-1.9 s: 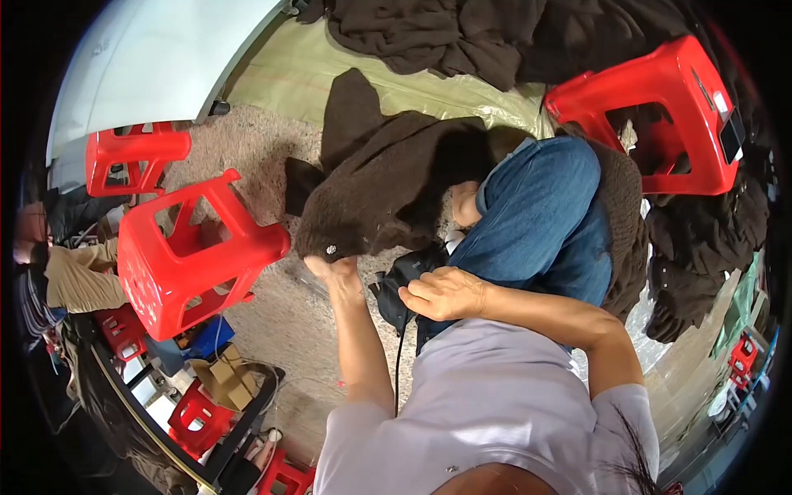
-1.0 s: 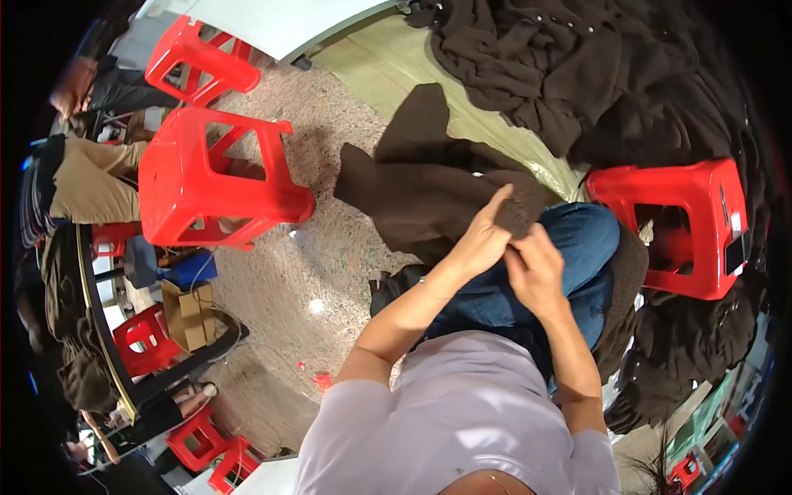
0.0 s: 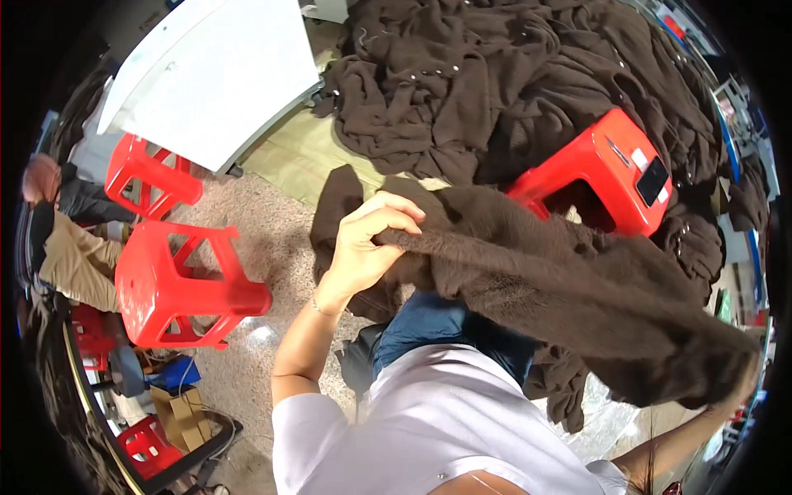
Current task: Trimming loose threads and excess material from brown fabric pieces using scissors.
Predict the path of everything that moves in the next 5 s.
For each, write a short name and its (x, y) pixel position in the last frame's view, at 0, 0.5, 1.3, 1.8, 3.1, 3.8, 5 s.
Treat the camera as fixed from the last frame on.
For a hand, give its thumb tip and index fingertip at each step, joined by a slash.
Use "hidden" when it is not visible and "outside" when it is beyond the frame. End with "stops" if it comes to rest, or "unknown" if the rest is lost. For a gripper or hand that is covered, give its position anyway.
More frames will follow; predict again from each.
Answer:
dark brown knit cardigan: (544, 278) (513, 257) (514, 248) (521, 244) stops
left hand: (414, 242)/(413, 232) (439, 266)/(437, 256) (453, 262)/(459, 254) (477, 259)/(478, 258) (470, 278)/(468, 270) (468, 268)/(475, 259) (473, 262)/(476, 257)
right hand: (741, 348)/(743, 337) (708, 338)/(712, 324) (466, 302)/(463, 294) (485, 289)/(486, 278) (485, 291)/(492, 288) (481, 277)/(487, 270) (484, 258)/(487, 263)

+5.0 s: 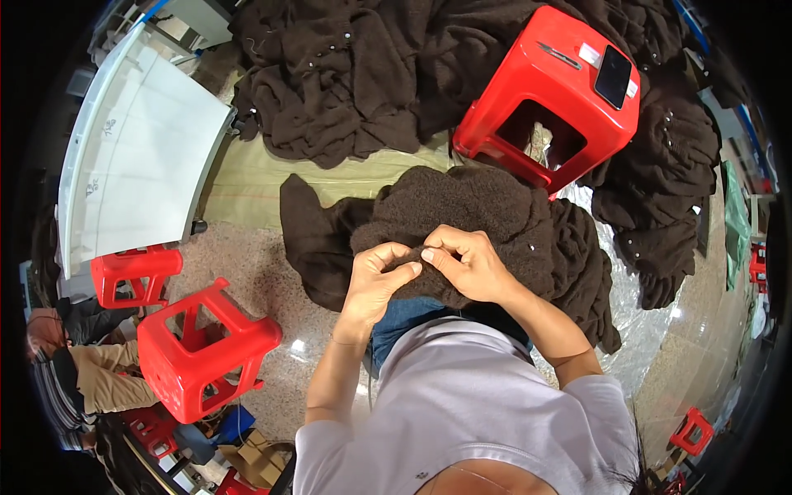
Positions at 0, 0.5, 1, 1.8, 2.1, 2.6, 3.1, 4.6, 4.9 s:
dark brown knit cardigan: (455, 220) (452, 231) (465, 217) (456, 213) (452, 216) (455, 216) (440, 233) (452, 230) (467, 228)
left hand: (414, 262)/(415, 255) (358, 255)/(360, 247) (429, 250)/(433, 246) (427, 269)/(424, 262) (422, 265)/(418, 261) (415, 260)/(421, 255) (389, 268)/(390, 257) (343, 250)/(348, 238) (343, 246)/(349, 235)
right hand: (422, 258)/(428, 260) (491, 254)/(492, 243) (464, 283)/(466, 275) (447, 280)/(446, 270) (428, 280)/(444, 282) (433, 271)/(433, 261) (465, 239)/(465, 219) (489, 257)/(490, 242) (543, 259)/(532, 230)

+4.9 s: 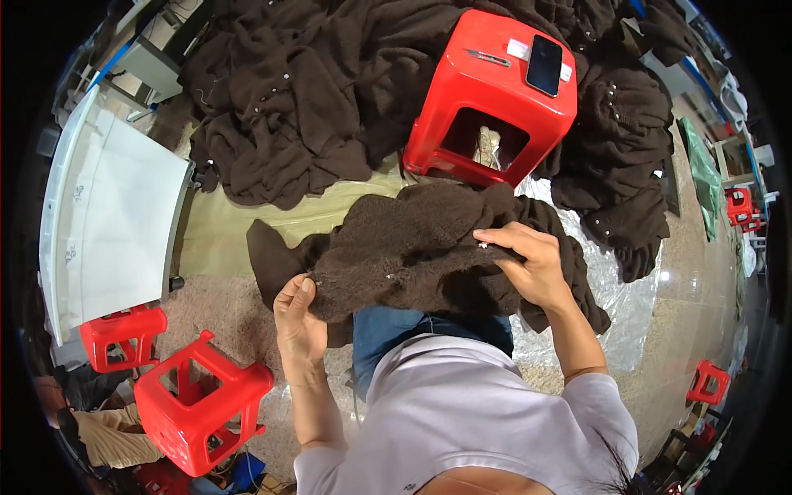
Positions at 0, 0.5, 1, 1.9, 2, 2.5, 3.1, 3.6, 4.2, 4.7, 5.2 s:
dark brown knit cardigan: (415, 247) (417, 237) (416, 236) (411, 235) (410, 234) (413, 235) (402, 257) (407, 238) (403, 252) (414, 237) (408, 231)
left hand: (303, 284)/(307, 274) (381, 287)/(380, 276) (377, 299)/(372, 293) (373, 290)/(370, 289) (378, 292)/(376, 292) (375, 289)/(376, 274) (306, 296)/(305, 295) (363, 293)/(364, 286) (316, 288)/(321, 275) (387, 279)/(391, 270) (383, 289)/(377, 281)
right hand: (498, 261)/(479, 236) (406, 308)/(398, 295) (397, 304)/(387, 294) (397, 299)/(398, 293) (392, 297)/(401, 294) (405, 282)/(396, 273) (446, 266)/(442, 252) (379, 296)/(379, 290) (435, 289)/(430, 266) (429, 296)/(416, 288) (414, 297)/(392, 280)

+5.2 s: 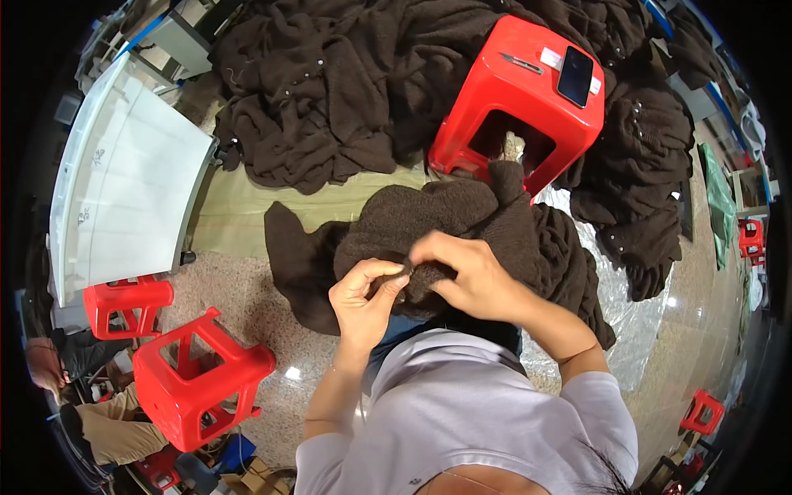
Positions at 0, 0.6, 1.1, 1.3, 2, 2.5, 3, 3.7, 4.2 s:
dark brown knit cardigan: (433, 223) (434, 222) (430, 253) (384, 183) (274, 161) (274, 161) (274, 161) hidden hidden
dark brown knit cardigan: (302, 262) (302, 262) (302, 262) (302, 262) (302, 262) (267, 249) (220, 265) (262, 240) (424, 149)
left hand: (405, 275)/(401, 267) (409, 269)/(410, 243) (372, 313)/(369, 282) (278, 188)/(281, 159) (337, 319)/(336, 322) (361, 287)/(363, 278) (292, 279)/(293, 266) (338, 264)/(318, 254) (190, 292)/(182, 286)
right hand: (436, 286)/(416, 266) (415, 267)/(418, 254) (497, 299)/(484, 274) (472, 144)/(462, 119) (536, 217)/(538, 202) (530, 237)/(529, 222) (330, 267)/(319, 247) (177, 195)/(192, 165) unknown

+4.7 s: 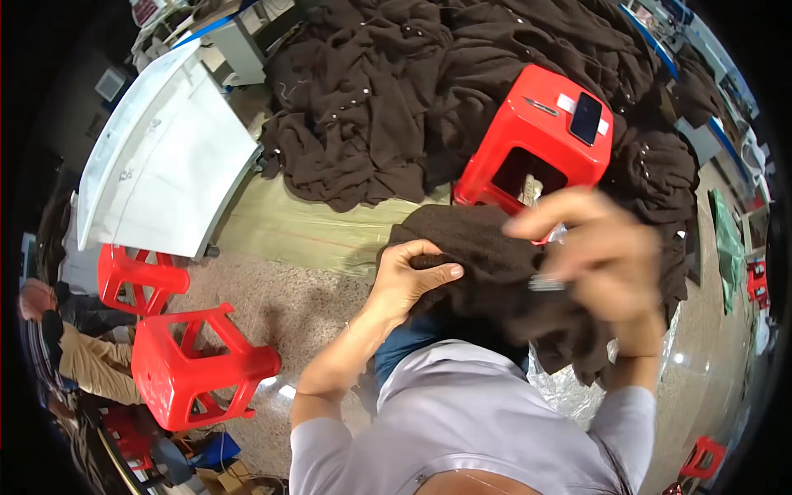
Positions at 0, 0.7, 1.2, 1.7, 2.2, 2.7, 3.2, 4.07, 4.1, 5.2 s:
dark brown knit cardigan: (489, 272) (470, 242) (468, 230) (466, 227) (465, 228) (469, 228) (455, 235) (467, 227) (468, 227) (462, 226)
left hand: (451, 274)/(448, 264) (406, 249)/(405, 242) (434, 254)/(435, 250) (426, 268)/(427, 258) (434, 267)/(436, 250) (417, 269)/(417, 264) (369, 242)/(371, 236) (425, 246)/(429, 239) (428, 246)/(432, 240) (427, 262)/(424, 254)
right hand: (591, 236)/(573, 223) (453, 292)/(446, 281) (452, 283)/(446, 269) (447, 273)/(445, 258) (432, 273)/(432, 265) (431, 262)/(432, 251) (432, 289)/(437, 278) (476, 281)/(473, 262) (471, 281)/(468, 262) (445, 267)/(438, 253)

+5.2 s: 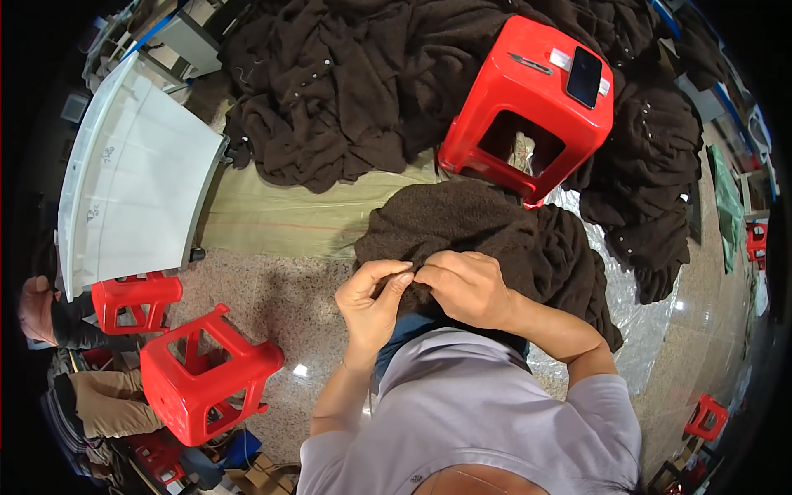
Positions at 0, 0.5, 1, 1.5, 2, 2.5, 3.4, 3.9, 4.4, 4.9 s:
left hand: (409, 273)/(404, 265) (411, 284)/(408, 278) (399, 266)/(403, 262) (405, 283)/(406, 272) (403, 278)/(403, 266) (406, 267)/(403, 258) (408, 284)/(405, 274) (405, 279)/(406, 273) (387, 275)/(389, 269) (385, 272)/(387, 256)
right hand: (430, 281)/(420, 269) (438, 289)/(431, 277) (443, 281)/(428, 272) (451, 269)/(438, 255) (441, 276)/(427, 264) (455, 278)/(446, 263) (439, 281)/(424, 270) (421, 287)/(427, 282) (419, 262)/(423, 250) (401, 281)/(412, 284)

